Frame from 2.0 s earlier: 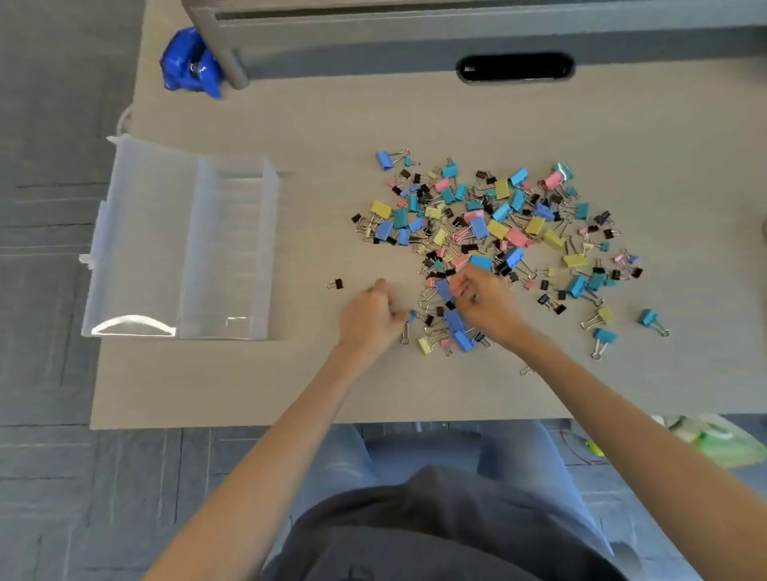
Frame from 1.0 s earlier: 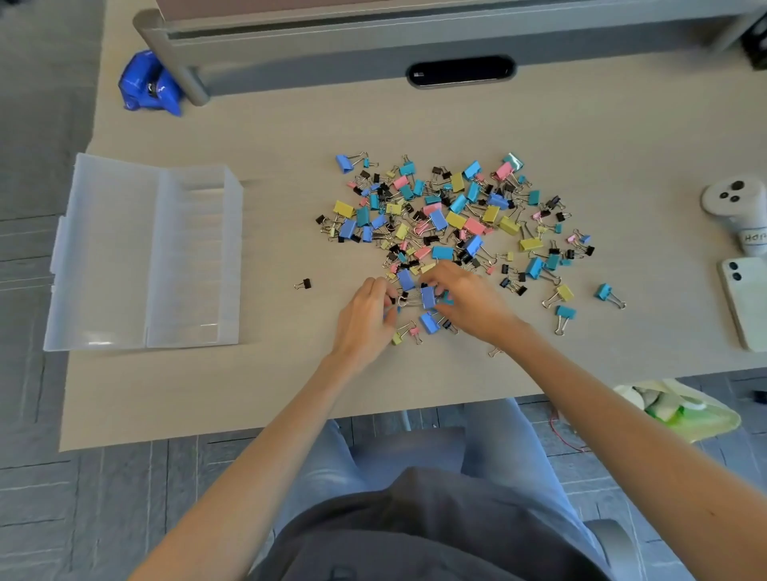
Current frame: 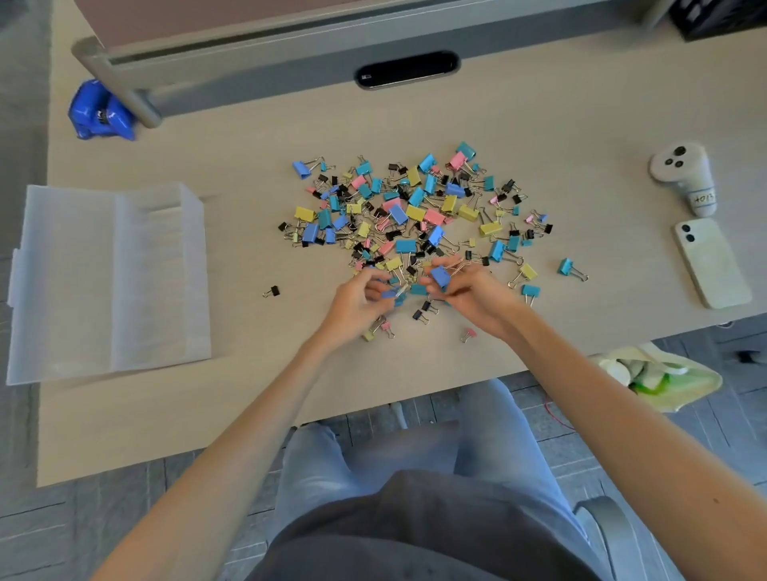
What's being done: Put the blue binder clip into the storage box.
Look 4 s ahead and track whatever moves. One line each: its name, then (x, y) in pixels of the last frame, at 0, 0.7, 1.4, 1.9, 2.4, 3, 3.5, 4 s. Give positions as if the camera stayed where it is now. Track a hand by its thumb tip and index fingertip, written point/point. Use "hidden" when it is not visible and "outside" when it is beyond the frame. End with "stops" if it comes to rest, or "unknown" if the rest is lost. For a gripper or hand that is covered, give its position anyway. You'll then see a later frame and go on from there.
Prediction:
blue binder clip: (389, 294) (371, 275) (367, 271) (367, 269) (359, 261) (309, 219) (290, 239) hidden
blue binder clip: (440, 277) hidden hidden hidden hidden (401, 234) (360, 224) hidden
teal binder clip: (405, 246) hidden hidden hidden (414, 241) (378, 217) (321, 257) (321, 256)
left hand: (391, 301)/(389, 277) (362, 273)/(351, 275) (373, 275)/(362, 255) (368, 280)/(357, 263) (369, 261)/(356, 245) (303, 217)/(326, 214) (296, 229)/(301, 228) (332, 268)/(327, 247)
right hand: (442, 292)/(432, 267) (400, 231)/(421, 240) (398, 232)/(413, 228) (413, 232)/(411, 235) (411, 236)/(414, 234) (379, 205)/(370, 208) (356, 210)/(348, 224) (346, 223)/(339, 212)

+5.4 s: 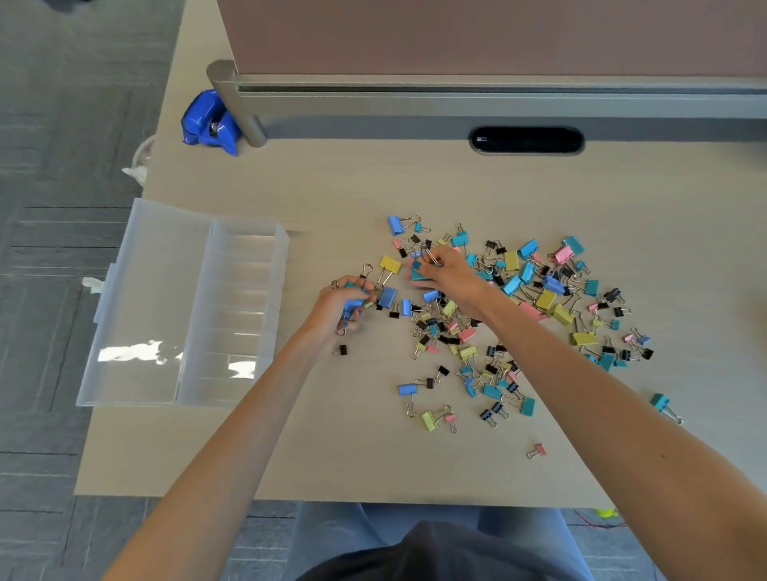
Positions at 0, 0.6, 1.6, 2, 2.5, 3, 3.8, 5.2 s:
clear plastic storage box: (189, 309) (189, 309) (189, 309) (189, 309) (192, 314) (225, 302) stops
yellow binder clip: (389, 264) (389, 264) (390, 264) (308, 260) (262, 268) (309, 253) (319, 250) (319, 250)
blue binder clip: (387, 296) (388, 294) (357, 275) (255, 266) (207, 271) (246, 250) (278, 233) (278, 233)
teal binder clip: (352, 287) (363, 294) (326, 285) (225, 279) (186, 286) (227, 264) (275, 251) (293, 240)
left hand: (367, 296)/(370, 290) (382, 302)/(376, 297) (355, 297)/(357, 272) (254, 280)/(255, 260) (211, 282)/(213, 264) (250, 266)/(251, 243) (263, 230)/(272, 233) (263, 235)/(285, 196)
right hand: (419, 266)/(421, 266) (405, 264)/(395, 247) (387, 271)/(395, 252) (298, 271)/(310, 256) (256, 277)/(262, 260) (303, 262)/(311, 243) (304, 225)/(319, 222) (289, 230)/(297, 241)

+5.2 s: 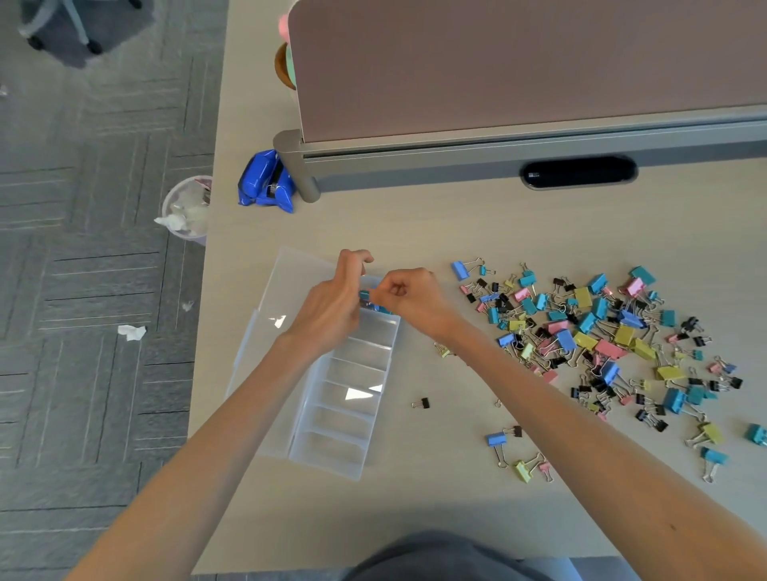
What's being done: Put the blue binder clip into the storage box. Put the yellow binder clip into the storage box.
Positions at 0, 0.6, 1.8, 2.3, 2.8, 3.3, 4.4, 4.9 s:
clear plastic storage box: (314, 364) (315, 364) (318, 367) (328, 387) stops
blue binder clip: (459, 270) (459, 270) (459, 270) (459, 270) (459, 270) (465, 275) (493, 347) hidden
teal binder clip: (366, 297) (385, 307) stops
left hand: (344, 300)/(366, 262) (338, 296)/(341, 263) (350, 293)/(364, 273) (356, 301)/(373, 290) (449, 306)/(463, 294) (459, 279)/(467, 257) (506, 342)/(505, 346) (525, 340)/(517, 351)
right hand: (373, 295)/(380, 304) (413, 292)/(404, 298) (401, 308)/(406, 294) (417, 301)/(412, 296) (502, 310)/(485, 311) (525, 329)/(512, 327) (592, 348)/(569, 332) (576, 345)/(554, 326)

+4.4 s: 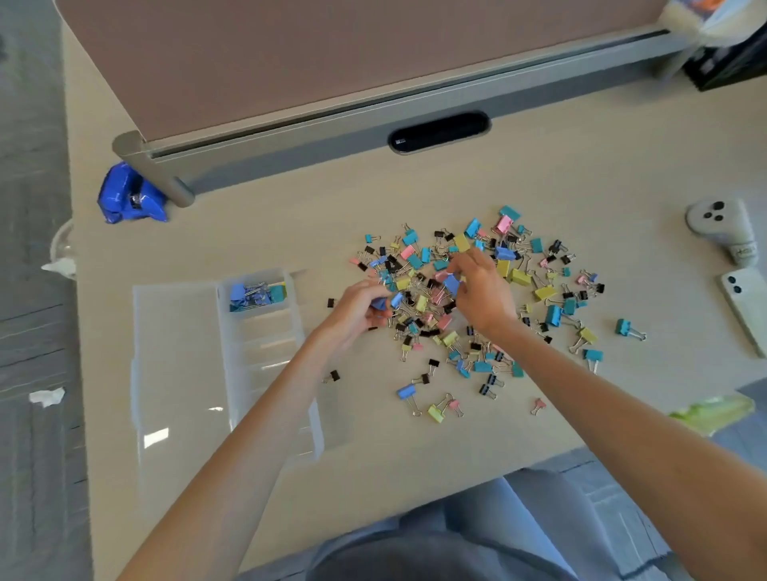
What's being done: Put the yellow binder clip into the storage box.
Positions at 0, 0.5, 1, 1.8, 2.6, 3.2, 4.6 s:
pink binder clip: (444, 272) (444, 272) (444, 272) hidden (427, 276) (428, 278) hidden
left hand: (391, 296)/(388, 299) (412, 291)/(406, 303) (438, 278)/(426, 279) (457, 252)/(436, 266) (425, 268)/(444, 276) (429, 265)/(443, 267) (508, 305)/(513, 283)
right hand: (472, 284)/(449, 274) (462, 286)/(440, 274) (482, 270)/(478, 262) (495, 276)/(482, 266) (498, 268)/(467, 268) (490, 282)/(498, 277) (557, 284)/(549, 280)

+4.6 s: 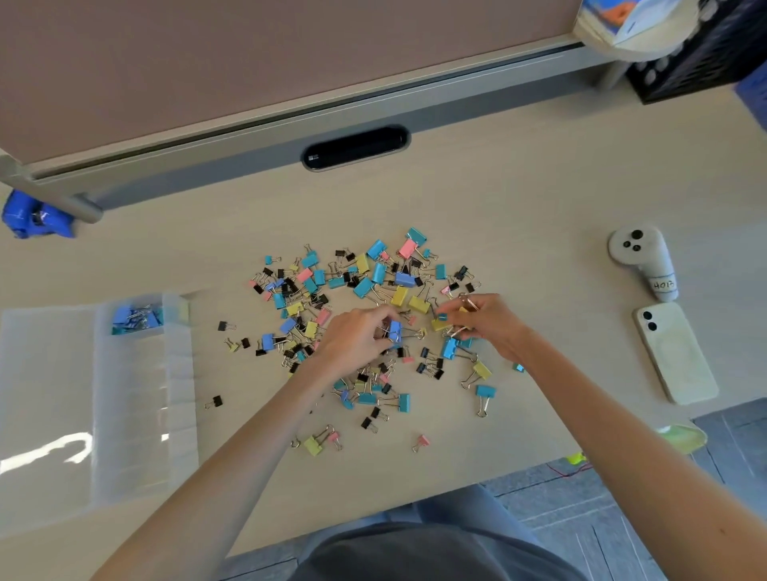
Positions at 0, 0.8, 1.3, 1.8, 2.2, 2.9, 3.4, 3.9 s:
blue binder clip: hidden (343, 319) (290, 322) (156, 359) (132, 357) (92, 352) (111, 353) (131, 353)
yellow binder clip: hidden hidden (364, 310) (202, 336) (123, 341) (85, 359) stops
blue binder clip: (394, 329) (370, 317) (314, 312) (169, 345) (106, 351) (122, 353) hidden hidden
left hand: (392, 337)/(401, 314) (369, 326)/(371, 309) (316, 324)/(316, 303) (175, 356)/(170, 338) (107, 358)/(108, 340) (87, 356)/(88, 343) (118, 344)/(120, 325) (84, 346)/(80, 322)
right hand: (445, 317)/(440, 312) (436, 311)/(460, 298) (361, 316)/(374, 297) (222, 339)/(233, 318) (153, 344)/(167, 322) (140, 328)/(143, 332) (165, 315)/(157, 311) (164, 331)/(148, 325)

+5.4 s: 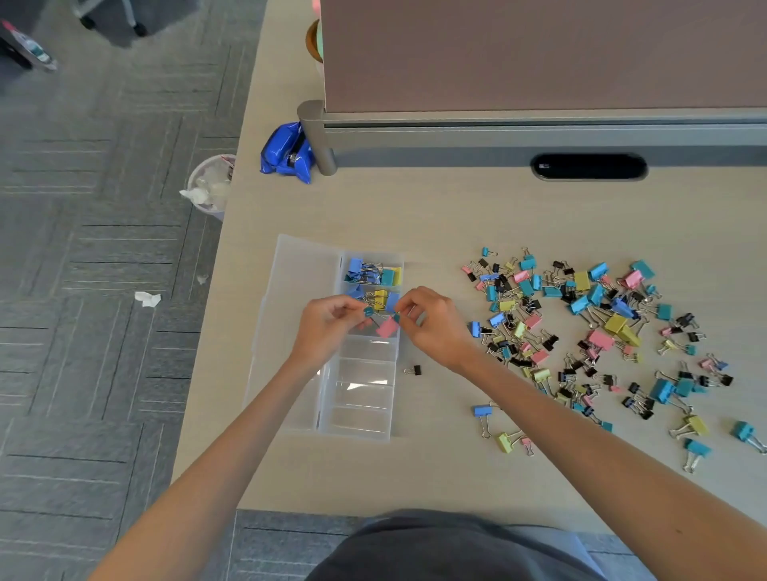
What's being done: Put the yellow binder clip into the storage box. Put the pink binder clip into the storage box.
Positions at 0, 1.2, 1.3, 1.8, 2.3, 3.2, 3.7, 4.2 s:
pink binder clip: (387, 327) (379, 303) stops
blue binder clip: (622, 308) (622, 308) (622, 308) (622, 308) (625, 307) (607, 285) (595, 271) (582, 295)
left hand: (360, 314)/(366, 310) (459, 303)/(461, 312) (483, 304)/(486, 310) (572, 309)/(577, 303) (639, 311)/(617, 288) (604, 279)/(591, 263) (590, 281)/(593, 259) (594, 293)/(587, 293)
right hand: (401, 317)/(399, 311) (495, 307)/(490, 308) (521, 309)/(515, 310) (644, 316)/(635, 313) (682, 329)/(664, 319) (638, 276)/(644, 264) (650, 274)/(631, 261) (595, 292)/(605, 278)

